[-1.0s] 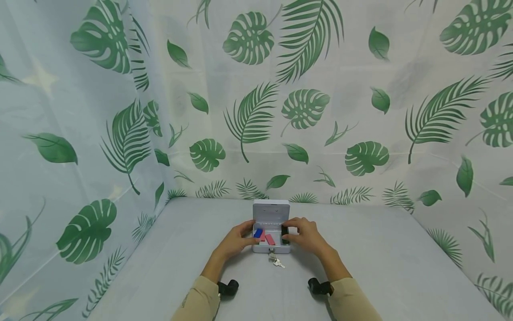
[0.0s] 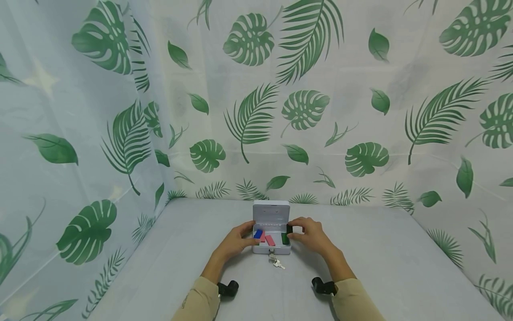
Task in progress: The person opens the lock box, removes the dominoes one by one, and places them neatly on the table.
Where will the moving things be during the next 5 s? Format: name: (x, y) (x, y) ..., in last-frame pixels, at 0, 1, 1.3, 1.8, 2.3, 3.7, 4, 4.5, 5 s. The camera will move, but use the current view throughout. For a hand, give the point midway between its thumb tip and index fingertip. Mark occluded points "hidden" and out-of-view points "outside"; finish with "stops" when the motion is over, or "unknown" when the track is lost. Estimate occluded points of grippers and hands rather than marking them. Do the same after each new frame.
black domino: (289, 229) (293, 229) (294, 231) (294, 234) (294, 238) (294, 240) (294, 239) (295, 244) (295, 244)
right hand: (296, 229) (300, 229) (301, 230) (301, 235) (301, 237) (302, 240) (300, 235) (296, 228) (291, 228)

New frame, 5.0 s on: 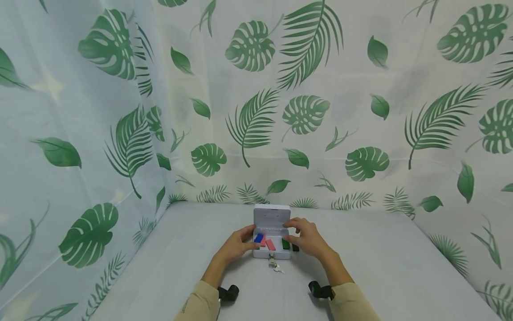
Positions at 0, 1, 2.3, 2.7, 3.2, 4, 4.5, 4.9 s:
right hand: (292, 232) (288, 234) (289, 238) (289, 240) (290, 242) (287, 242) stops

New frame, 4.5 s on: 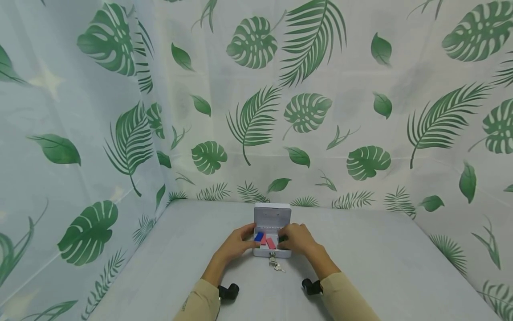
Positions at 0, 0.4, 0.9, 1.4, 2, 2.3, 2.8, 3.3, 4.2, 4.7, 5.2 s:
green domino: (283, 239) (281, 240) (281, 240) (281, 239) (281, 235) (282, 234) (284, 232) (286, 230) (295, 229) (298, 232) (300, 236)
right hand: (285, 241) (286, 243) (285, 241) (286, 240) (286, 235) (288, 233) (290, 231) (292, 230) (301, 228) (304, 232) (306, 236)

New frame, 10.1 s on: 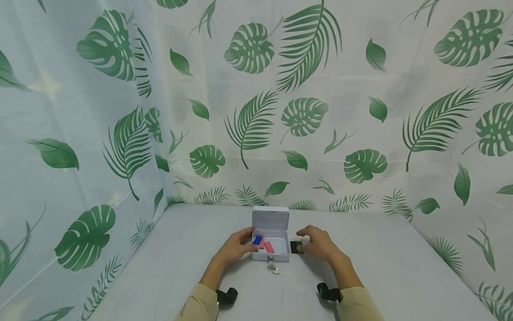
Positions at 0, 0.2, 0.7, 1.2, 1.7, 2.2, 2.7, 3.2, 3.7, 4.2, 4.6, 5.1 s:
right hand: (305, 241) (305, 238) (301, 234) (296, 233) (290, 233) (286, 234) (282, 236) (278, 237) (278, 239) (279, 241) stops

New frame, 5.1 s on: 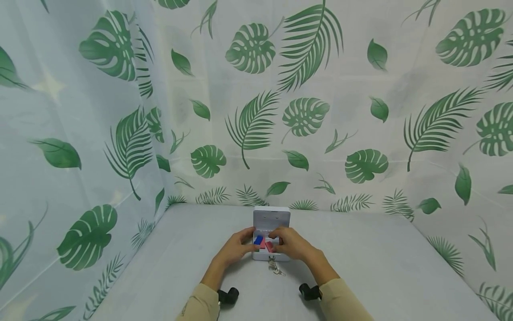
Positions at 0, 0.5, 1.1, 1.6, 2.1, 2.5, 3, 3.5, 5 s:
pink domino: (270, 247) (270, 247) (270, 247) (270, 247) (269, 245) (270, 245) (270, 245) (270, 244) (274, 236)

